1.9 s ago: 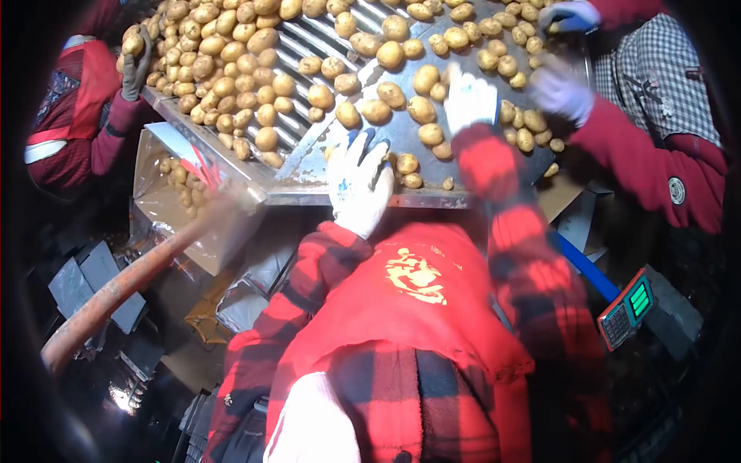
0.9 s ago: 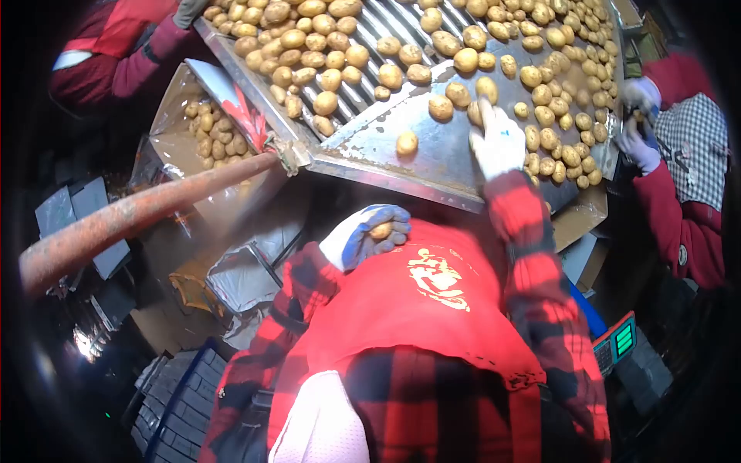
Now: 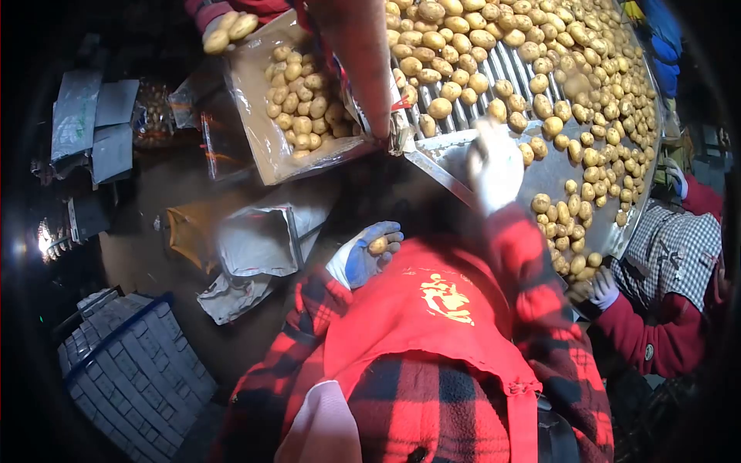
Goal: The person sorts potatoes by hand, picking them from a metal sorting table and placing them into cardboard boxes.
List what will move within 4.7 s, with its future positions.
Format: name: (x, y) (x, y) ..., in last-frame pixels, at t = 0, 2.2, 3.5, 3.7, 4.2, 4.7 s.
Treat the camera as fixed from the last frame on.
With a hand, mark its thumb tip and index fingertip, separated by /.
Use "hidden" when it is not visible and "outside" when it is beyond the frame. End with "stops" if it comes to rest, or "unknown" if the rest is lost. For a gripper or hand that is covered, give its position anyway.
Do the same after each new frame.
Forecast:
left hand: (380, 225)/(395, 225) (231, 233)/(237, 230) (527, 69)/(536, 53) (554, 80)/(559, 62) (508, 96)/(527, 83) (486, 122)/(497, 102)
right hand: (471, 148)/(469, 129) (401, 198)/(394, 178) (575, 77)/(581, 68) (548, 93)/(555, 80) (516, 160)/(516, 142) (560, 116)/(566, 103)

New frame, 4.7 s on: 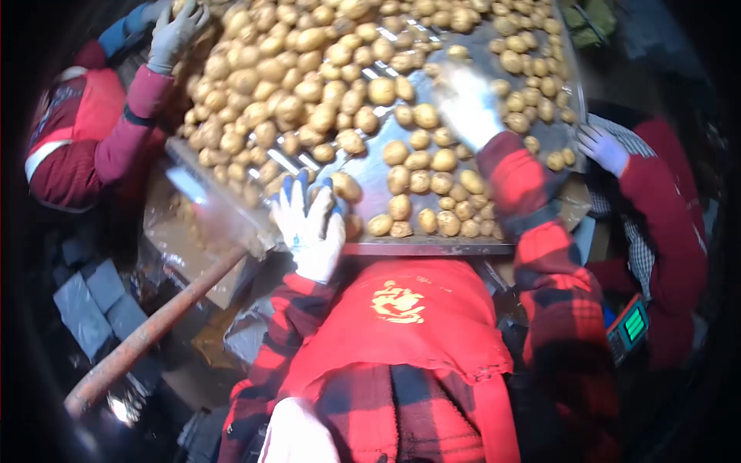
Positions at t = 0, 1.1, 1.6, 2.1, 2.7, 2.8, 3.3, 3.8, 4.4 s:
oval yellow potato: (345, 186) (319, 255) (302, 259) (314, 262) (328, 253) (323, 260) (294, 295) (324, 292) (347, 286)
oval yellow potato: hidden hidden hidden (381, 87) (379, 100) (371, 126) (302, 270) (339, 268) (362, 259)
left hand: (332, 213)/(328, 184) (290, 238)/(313, 220) (281, 236)/(302, 229) (288, 235)/(319, 231) (313, 219)/(343, 201) (312, 224)/(337, 201) (278, 265)/(294, 241) (315, 259)/(344, 239) (337, 247)/(366, 233)
right hand: (436, 99)/(439, 70) (287, 175)/(268, 142) (388, 180)/(378, 160) (379, 59)/(366, 39) (377, 105)/(368, 87) (362, 145)/(357, 128) (399, 187)/(387, 156) (483, 181)/(505, 156) (431, 119)/(426, 103)

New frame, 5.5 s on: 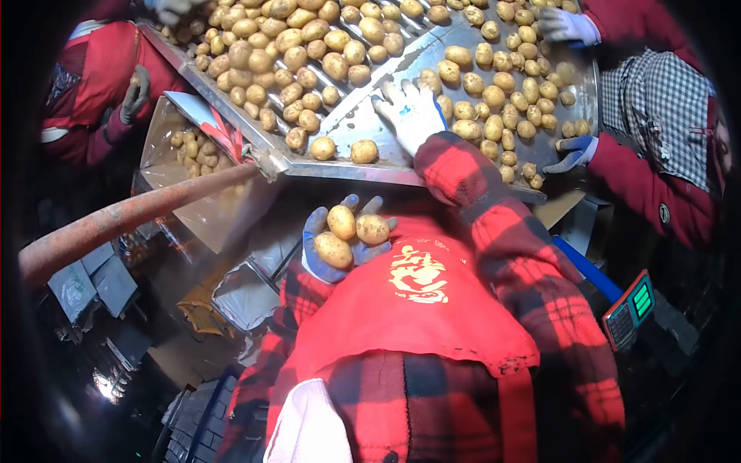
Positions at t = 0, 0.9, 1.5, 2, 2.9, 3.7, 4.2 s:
round yellow potato: (364, 152) (364, 152) (355, 206) (202, 255) hidden hidden hidden
left hand: (318, 209)/(352, 196) (232, 237)/(240, 216) (333, 183)/(352, 174) (186, 260)/(192, 250) (315, 133)/(304, 107) outside (358, 60)/(341, 26)
right hand: (397, 117)/(383, 98) (417, 128)/(407, 105) (350, 180)/(335, 157) (391, 178)/(372, 156) (468, 103)/(467, 80) outside (408, 64)/(417, 28)

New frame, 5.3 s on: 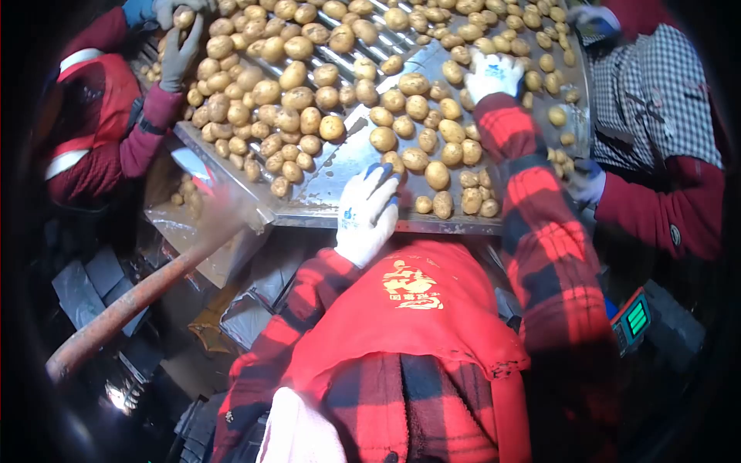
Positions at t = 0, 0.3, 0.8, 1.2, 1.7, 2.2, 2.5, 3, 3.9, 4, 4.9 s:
round yellow potato: (394, 163) (372, 178) (351, 206) (297, 219) (274, 214) (281, 229) (295, 217) (281, 241) (275, 311) (248, 317) hidden
oblong yellow potato: hidden hidden (276, 118) (310, 182) (262, 181) (273, 193) (288, 179) (271, 205) (272, 279) (237, 286) hidden
oval yellow potato: hidden hidden hidden (241, 93) (262, 147) (289, 201) (306, 189) (287, 215) (286, 294) (252, 295) hidden
large yellow potato: hidden hidden (279, 71) (279, 71) (279, 71) (274, 38) (246, 32) (289, 84) (310, 271) (246, 292) hidden
oval yellow potato: hidden hidden hidden hidden hidden hidden hidden hidden (321, 284) (263, 298) hidden
left hand: (388, 204)/(393, 179) (361, 198)/(364, 174) (333, 190)/(349, 178) (280, 198)/(295, 161) (246, 185)/(265, 152) (254, 195)/(276, 163) (261, 187)/(289, 156) (249, 202)/(274, 171) (270, 276)/(276, 257) (269, 287)/(250, 270) (298, 254)/(315, 237)
right hand: (475, 74)/(476, 54) (410, 86)/(406, 63) (287, 109)/(275, 102) (304, 147)/(291, 126) (266, 146)/(251, 130) (282, 33)/(267, 34) (258, 56)/(241, 56) (283, 89)/(275, 78) (313, 288)/(293, 278) (263, 308)/(235, 293) (423, 255)/(416, 233)

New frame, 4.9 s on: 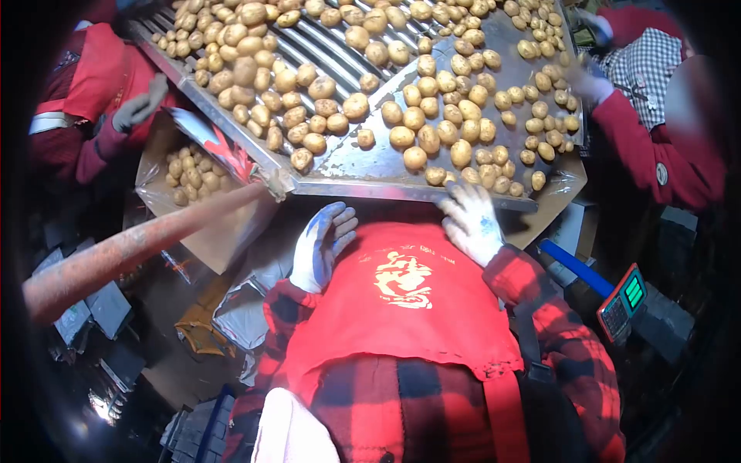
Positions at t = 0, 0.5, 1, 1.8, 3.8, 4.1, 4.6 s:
brownish oval potato: hidden hidden (400, 143) (344, 153) (253, 291) hidden hidden
left hand: (324, 214)/(338, 203) (336, 188)/(346, 181) (370, 150)/(386, 142) (331, 119)/(345, 102) (247, 265)/(246, 258) (202, 263)/(208, 246) (336, 122)/(311, 104)
right hand: (446, 222)/(440, 198) (479, 129)/(483, 104) (413, 131)/(406, 115) (336, 57)/(323, 41) (247, 230)/(248, 233) (251, 212)/(248, 203) (386, 153)/(377, 130)

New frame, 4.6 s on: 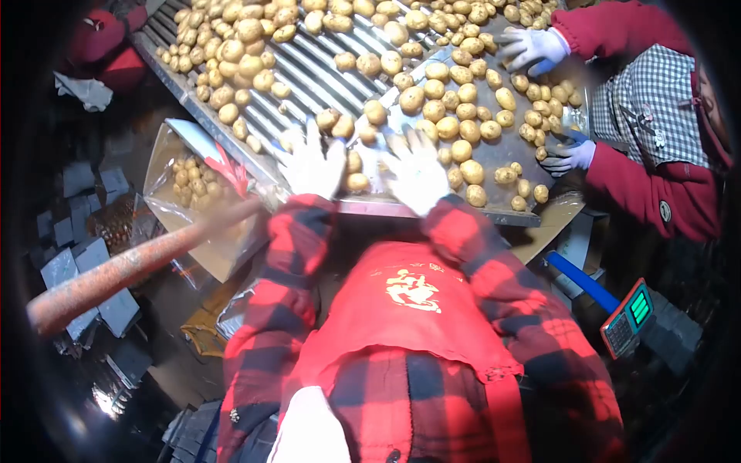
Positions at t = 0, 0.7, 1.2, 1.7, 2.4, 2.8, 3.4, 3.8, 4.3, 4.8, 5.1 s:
oval yellow potato: hidden hidden hidden hidden hidden hidden (411, 116) (406, 90) (382, 107) (363, 172) (358, 177)
scarred yellow potato: hidden hidden hidden hidden hidden hidden hidden (417, 64) (384, 78) (364, 140) (358, 143)
blemished yellow potato: hidden hidden hidden hidden hidden hidden hidden outside (418, 92) (400, 154) (394, 156)
left hand: (334, 142)/(309, 123) (387, 178)/(389, 155) outside outside (330, 113)/(315, 79) (373, 132)/(363, 108) (411, 80)/(428, 74) (401, 56)/(427, 46) (373, 73)/(402, 64) (342, 133)/(365, 122) (389, 167)/(360, 132)
right hand: (385, 173)/(375, 150) (491, 83)/(499, 62) outside (430, 3)/outside (384, 146)/(372, 107) (463, 59)/(472, 42) (487, 24)/(498, 5) outside (471, 15)/(476, 1) outside (458, 25)/(442, 6)

